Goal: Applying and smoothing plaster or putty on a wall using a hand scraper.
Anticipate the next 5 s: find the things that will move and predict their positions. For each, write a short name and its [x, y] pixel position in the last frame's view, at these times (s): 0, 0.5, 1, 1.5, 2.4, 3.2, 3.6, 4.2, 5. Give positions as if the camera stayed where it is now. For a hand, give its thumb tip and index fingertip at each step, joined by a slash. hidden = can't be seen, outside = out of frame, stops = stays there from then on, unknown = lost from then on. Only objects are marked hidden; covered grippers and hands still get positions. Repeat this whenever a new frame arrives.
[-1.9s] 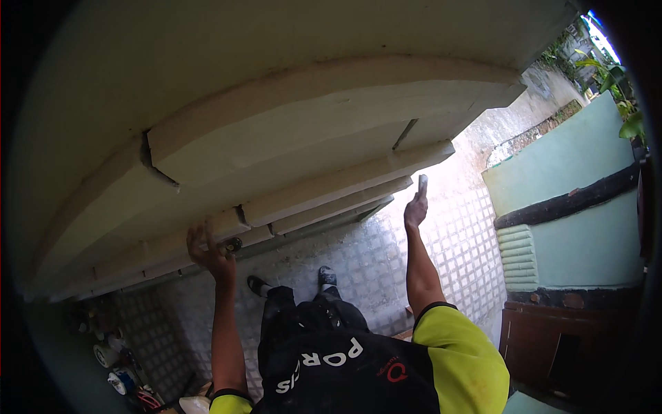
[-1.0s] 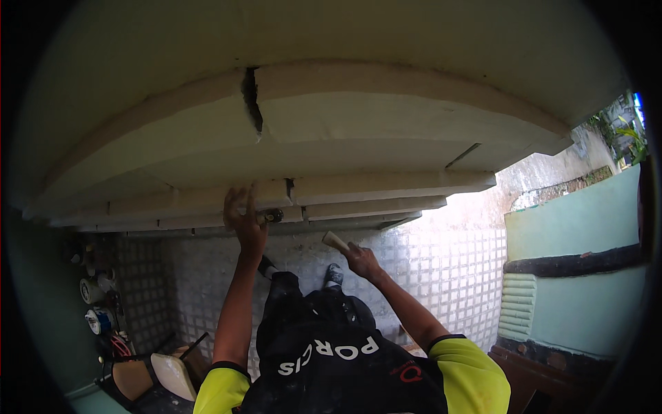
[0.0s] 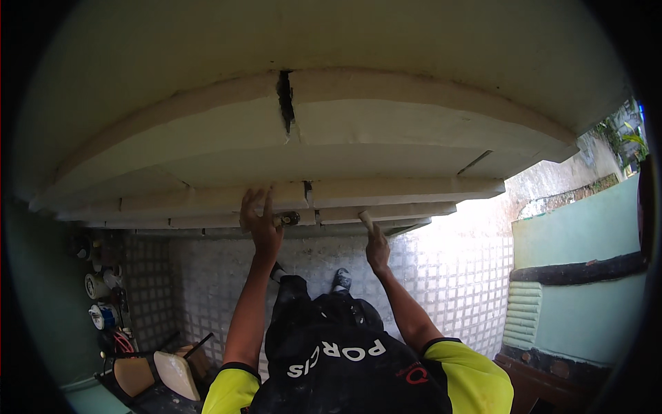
rolled beige sandpaper: [367, 223] [366, 223] [370, 222] [338, 223] [389, 221] [420, 222] [435, 216] [349, 220] [358, 223]
plaster-stained hand scraper: [279, 219] [277, 223] [278, 223] [278, 226] [271, 226] [265, 218] [271, 216] [278, 224] [278, 223]
left hand: [272, 217]/[271, 191] [270, 219]/[268, 193] [274, 219]/[270, 191] [275, 221]/[275, 195] [269, 213]/[265, 195] [258, 217]/[250, 195] [260, 222]/[255, 193] [279, 221]/[271, 191] [282, 215]/[287, 193]
right hand: [375, 233]/[379, 222] [376, 235]/[377, 219] [369, 235]/[369, 219] [346, 238]/[343, 220] [391, 231]/[396, 219] [427, 233]/[429, 218] [432, 221]/[437, 212] [349, 233]/[354, 213] [347, 233]/[360, 220]

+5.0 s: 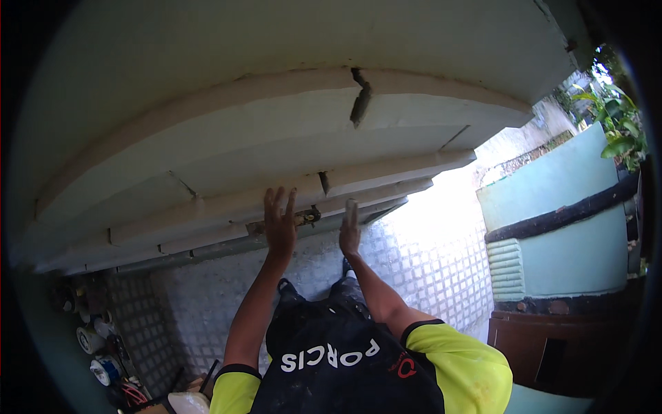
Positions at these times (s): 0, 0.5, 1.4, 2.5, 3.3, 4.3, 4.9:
rolled beige sandpaper: [351, 211] [366, 213] [443, 200] [414, 233] [358, 183] [460, 156] [464, 178]
plaster-stained hand scraper: [287, 221] [289, 218] [291, 210] [307, 183] [270, 173] [262, 179] [241, 188]
left hand: [287, 214]/[294, 189] [282, 211]/[281, 192] [286, 210]/[278, 191] [305, 167]/[299, 162] [280, 171]/[279, 174] [276, 180]/[270, 176] [241, 193]/[246, 183]
right hand: [342, 222]/[352, 208] [375, 226]/[366, 212] [439, 202]/[441, 190] [411, 240]/[413, 225] [367, 196]/[369, 174] [461, 162]/[465, 154] [465, 181]/[470, 171]

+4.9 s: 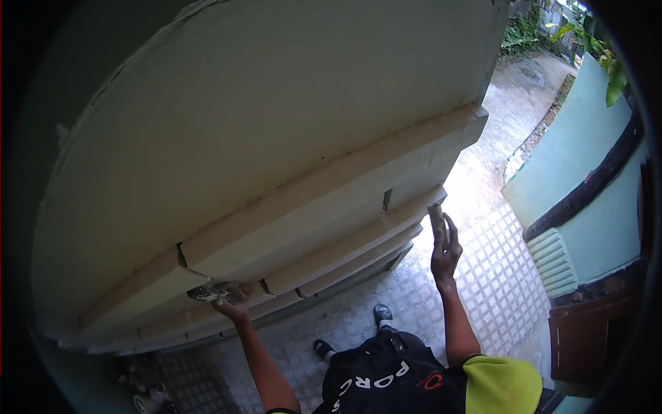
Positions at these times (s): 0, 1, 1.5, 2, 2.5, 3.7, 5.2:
rolled beige sandpaper: [438, 226] [385, 247] [249, 308] [234, 319] [211, 320] [153, 344] [285, 284]
plaster-stained hand scraper: [216, 293] [223, 316] [228, 388] [224, 402] [208, 380] [171, 378] [172, 348]
left hand: [213, 300]/[224, 285] [221, 325]/[233, 308] [231, 391]/[228, 381] [222, 396]/[227, 401] [207, 373]/[214, 377] [172, 372]/[176, 375] [177, 343]/[163, 327]
right hand: [439, 229]/[444, 213] [384, 264]/[384, 241] [262, 318]/[247, 302] [246, 328]/[232, 312] [220, 332]/[213, 320] [162, 348]/[152, 334] [282, 293]/[285, 282]

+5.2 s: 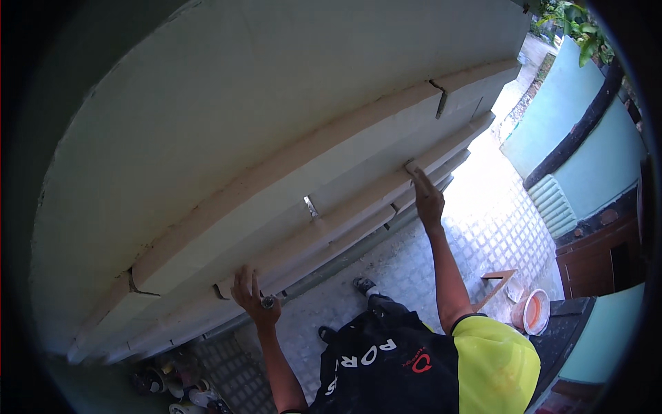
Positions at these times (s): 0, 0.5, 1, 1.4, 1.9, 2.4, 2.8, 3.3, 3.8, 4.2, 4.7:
rolled beige sandpaper: [416, 175] [440, 190] [383, 217] [357, 236] [355, 264] [349, 273] [272, 252] [273, 248] [277, 254] stops
plaster-stained hand scraper: [268, 301] [267, 300] [270, 299] [269, 320] [274, 299] [271, 289] [266, 294] [278, 287] [280, 285] [272, 289] [281, 290]
left hand: [271, 295]/[256, 273] [272, 292]/[254, 272] [271, 292]/[255, 272] [272, 308]/[256, 294] [263, 294]/[252, 277] [258, 282]/[258, 277] [252, 288]/[248, 281] [260, 281]/[260, 278] [263, 278]/[263, 275] [263, 280]/[259, 274] [275, 288]/[259, 277]
right hand: [411, 186]/[414, 174] [432, 192]/[438, 181] [383, 211]/[379, 208] [358, 241]/[358, 232] [359, 265]/[357, 258] [354, 276]/[350, 267] [291, 251]/[274, 240] [287, 248]/[284, 226] [302, 284]/[296, 276] [283, 298]/[284, 310] [274, 295]/[269, 292]

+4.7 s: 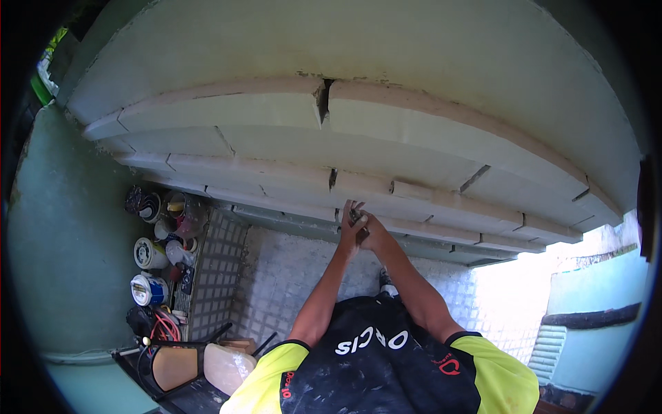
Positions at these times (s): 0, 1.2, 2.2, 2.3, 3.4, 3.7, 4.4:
plaster-stained hand scraper: [359, 223] [395, 226] [380, 214] [380, 215] [379, 215] [376, 214] [349, 214]
left hand: [361, 216]/[352, 198] [336, 199]/[336, 195] [330, 200]/[329, 197] [329, 200]/[328, 197] [302, 175]/[292, 156] stops
right hand: [348, 222]/[344, 216] [400, 229]/[401, 238] [385, 216]/[389, 224] [386, 217]/[390, 225] [384, 221]/[389, 229] [378, 217]/[383, 223] [360, 225]/[364, 231]

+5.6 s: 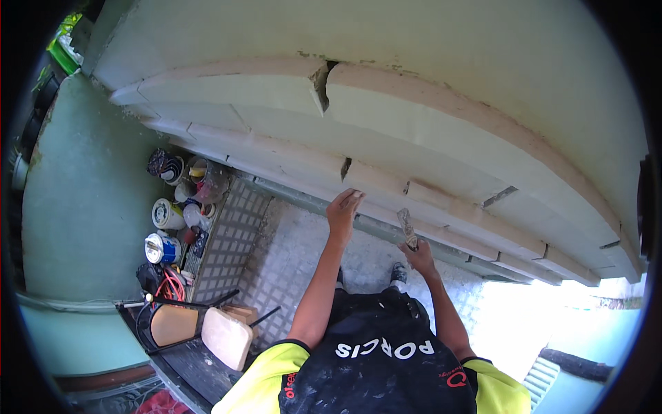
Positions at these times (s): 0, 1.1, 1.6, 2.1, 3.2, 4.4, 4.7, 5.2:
plaster-stained hand scraper: [409, 232] [376, 216] [397, 247] [406, 255] [363, 240] [338, 204] [339, 201] [368, 204]
left hand: [356, 196]/[355, 191] [317, 228]/[312, 219] [347, 209]/[345, 198] [368, 197]/[369, 193] [356, 181]/[361, 173] [352, 183]/[359, 175] stops
right hand: [401, 242]/[407, 251] [377, 224]/[385, 221] [392, 261]/[402, 263] [402, 268]/[409, 258] [357, 239]/[354, 240] [331, 197]/[333, 195] [326, 192]/[330, 188] [361, 197]/[360, 199]

